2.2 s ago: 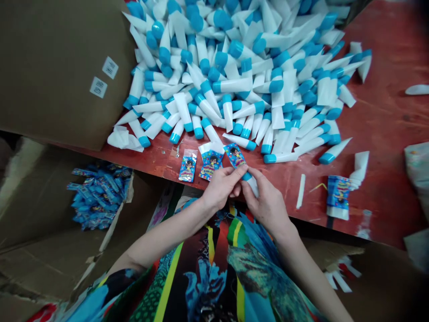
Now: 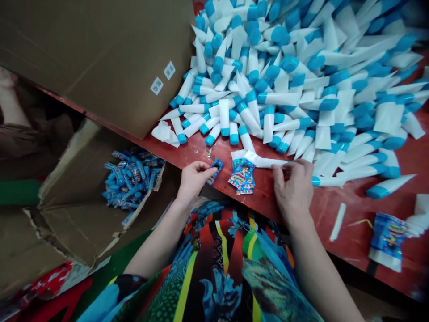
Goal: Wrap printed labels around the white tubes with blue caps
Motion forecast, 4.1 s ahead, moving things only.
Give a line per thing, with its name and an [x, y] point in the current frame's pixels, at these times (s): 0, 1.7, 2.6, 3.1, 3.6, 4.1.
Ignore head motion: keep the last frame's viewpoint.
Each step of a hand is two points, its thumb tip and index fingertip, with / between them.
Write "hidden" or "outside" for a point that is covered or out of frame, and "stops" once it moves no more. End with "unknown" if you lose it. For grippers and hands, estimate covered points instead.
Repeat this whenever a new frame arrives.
white tube with blue cap: [272, 164] [312, 190] [304, 192] [310, 199] [308, 203] [306, 207]
blue printed label sleeve: [214, 171] [284, 176] [282, 181] [283, 189] [284, 182] [284, 182]
left hand: [219, 167]/[210, 171] [284, 182]/[280, 191] [292, 178]/[278, 193] [292, 176]/[275, 189] [290, 168]/[275, 185] [295, 174]/[278, 190]
right hand: [274, 166]/[276, 165] [290, 183]/[303, 170] [290, 183]/[293, 174] [305, 187]/[302, 174] unknown

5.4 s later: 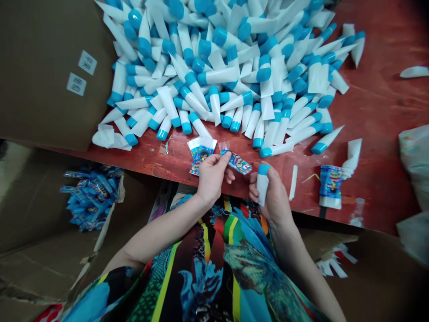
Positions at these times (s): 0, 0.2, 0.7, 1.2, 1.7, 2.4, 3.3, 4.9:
white tube with blue cap: [263, 182] [261, 183] [255, 183] [248, 179] [243, 167] [232, 154] [224, 143] hidden
blue printed label sleeve: [237, 162] [237, 162] [238, 162] [233, 157] [232, 144] [216, 135] [224, 142] hidden
white tube with blue cap: [277, 149] [277, 149] [277, 149] [277, 149] [277, 149] [277, 149] [277, 149] [217, 146]
left hand: [236, 145]/[228, 163] [237, 145]/[229, 163] [240, 144]/[231, 163] [237, 149]/[230, 160] [246, 151]/[240, 167] [240, 136]/[226, 156] [249, 146]/[240, 172] [197, 134]/[194, 150]
right hand: [264, 166]/[257, 164] [257, 179]/[257, 163] [245, 182]/[243, 164] [241, 180]/[239, 162] [238, 171]/[238, 156] [238, 156]/[240, 143] [231, 164]/[237, 160] [202, 151]/[214, 144]

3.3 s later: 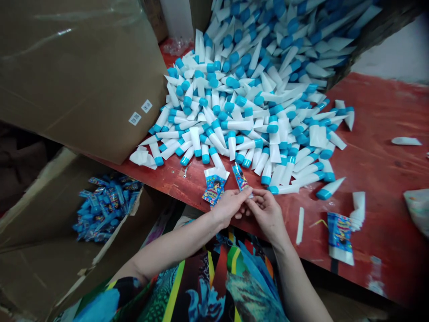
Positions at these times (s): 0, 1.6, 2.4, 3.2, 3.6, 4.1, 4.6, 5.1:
white tube with blue cap: [241, 180] hidden [233, 184] stops
blue printed label sleeve: [240, 178] hidden hidden [235, 188] stops
white tube with blue cap: [284, 190] [235, 180] [237, 190] [239, 201] [238, 201] [235, 196] [234, 198] [238, 198]
blue printed label sleeve: [214, 185] [216, 178] [228, 187] [229, 186] [228, 186] [220, 174] [234, 191] [242, 202]
left hand: [260, 184]/[250, 206] [216, 166]/[212, 179] [228, 174]/[222, 187] [227, 171]/[222, 183] [230, 171]/[226, 188] [235, 176]/[228, 195] [237, 178]/[232, 192] [233, 189]/[226, 203]
right hand: [242, 197]/[247, 194] [219, 181]/[229, 176] unknown

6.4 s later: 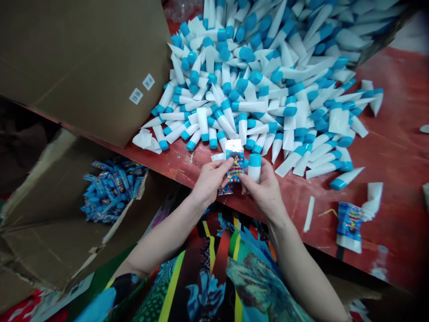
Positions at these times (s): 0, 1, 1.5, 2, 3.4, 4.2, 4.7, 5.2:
white tube with blue cap: [254, 169] [248, 183] [247, 184] [241, 176] [242, 191] stops
blue printed label sleeve: [235, 163] [236, 168] [236, 169] [226, 158] [243, 193] stops
white tube with blue cap: [290, 161] [290, 161] [290, 161] [290, 161] [290, 161] [267, 171] stops
blue printed label sleeve: hidden hidden hidden hidden [223, 167] [225, 161] [239, 177] [236, 171]
left hand: [237, 156]/[232, 172] [234, 155]/[229, 168] [237, 154]/[231, 171] [248, 161]/[236, 180] [221, 174]/[214, 174] [229, 159]/[222, 173] [245, 162]/[235, 177] [240, 157]/[231, 170]
right hand: [236, 172]/[249, 159] [246, 185]/[243, 166] [242, 187]/[238, 167] [244, 185]/[242, 176] [271, 180]/[268, 178] [242, 172]/[248, 167] unknown

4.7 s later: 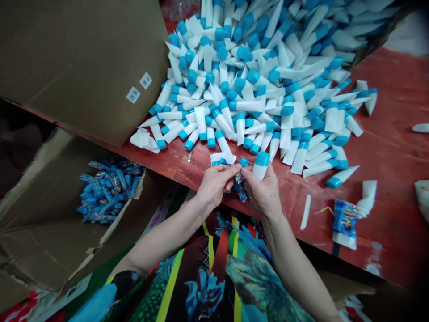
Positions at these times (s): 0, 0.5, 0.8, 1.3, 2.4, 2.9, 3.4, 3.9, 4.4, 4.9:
white tube with blue cap: [263, 170] [262, 171] [247, 185] [244, 183] [236, 175] [238, 171] [268, 174] [283, 171] [286, 176] [287, 178]
blue printed label sleeve: [237, 175] [234, 169] [235, 170] [233, 166] [239, 177] [246, 178] [271, 179] [282, 177] [282, 183] [286, 185]
left hand: [242, 160]/[232, 176] [237, 156]/[229, 169] [235, 155]/[229, 168] [235, 153]/[227, 168] [246, 165]/[238, 167] [243, 163]/[230, 157] [223, 168]/[219, 165] [273, 170]/[267, 154] [271, 166]/[261, 156] [258, 161]/[256, 155]

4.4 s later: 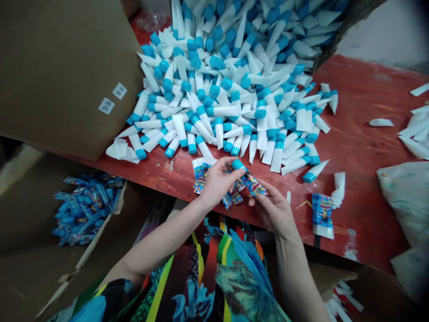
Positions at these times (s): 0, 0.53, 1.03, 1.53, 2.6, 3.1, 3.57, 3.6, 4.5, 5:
white tube with blue cap: [249, 179] [255, 180] [243, 189] stops
white tube with blue cap: [278, 155] [278, 155] [277, 154] [283, 159] [223, 171] [237, 171] [233, 188] [231, 189] stops
blue printed label sleeve: [202, 173] [202, 173] [204, 171] [201, 170] [205, 170] [220, 171] stops
left hand: [248, 168]/[239, 159] [236, 164]/[234, 159] [203, 178]/[195, 184] [197, 176]/[189, 189] [211, 169]/[206, 178] [218, 166]/[212, 182] [213, 160]/[211, 176] [214, 160]/[211, 176] [213, 155]/[209, 174] [217, 159]/[213, 178]
right hand: [254, 192]/[252, 180] [261, 190]/[256, 183] [272, 157]/[283, 146] [273, 160]/[283, 150] [206, 175]/[215, 165] [220, 171]/[227, 164] [228, 187]/[227, 172] [227, 189]/[226, 173] [222, 189]/[219, 172] [221, 190]/[218, 173]

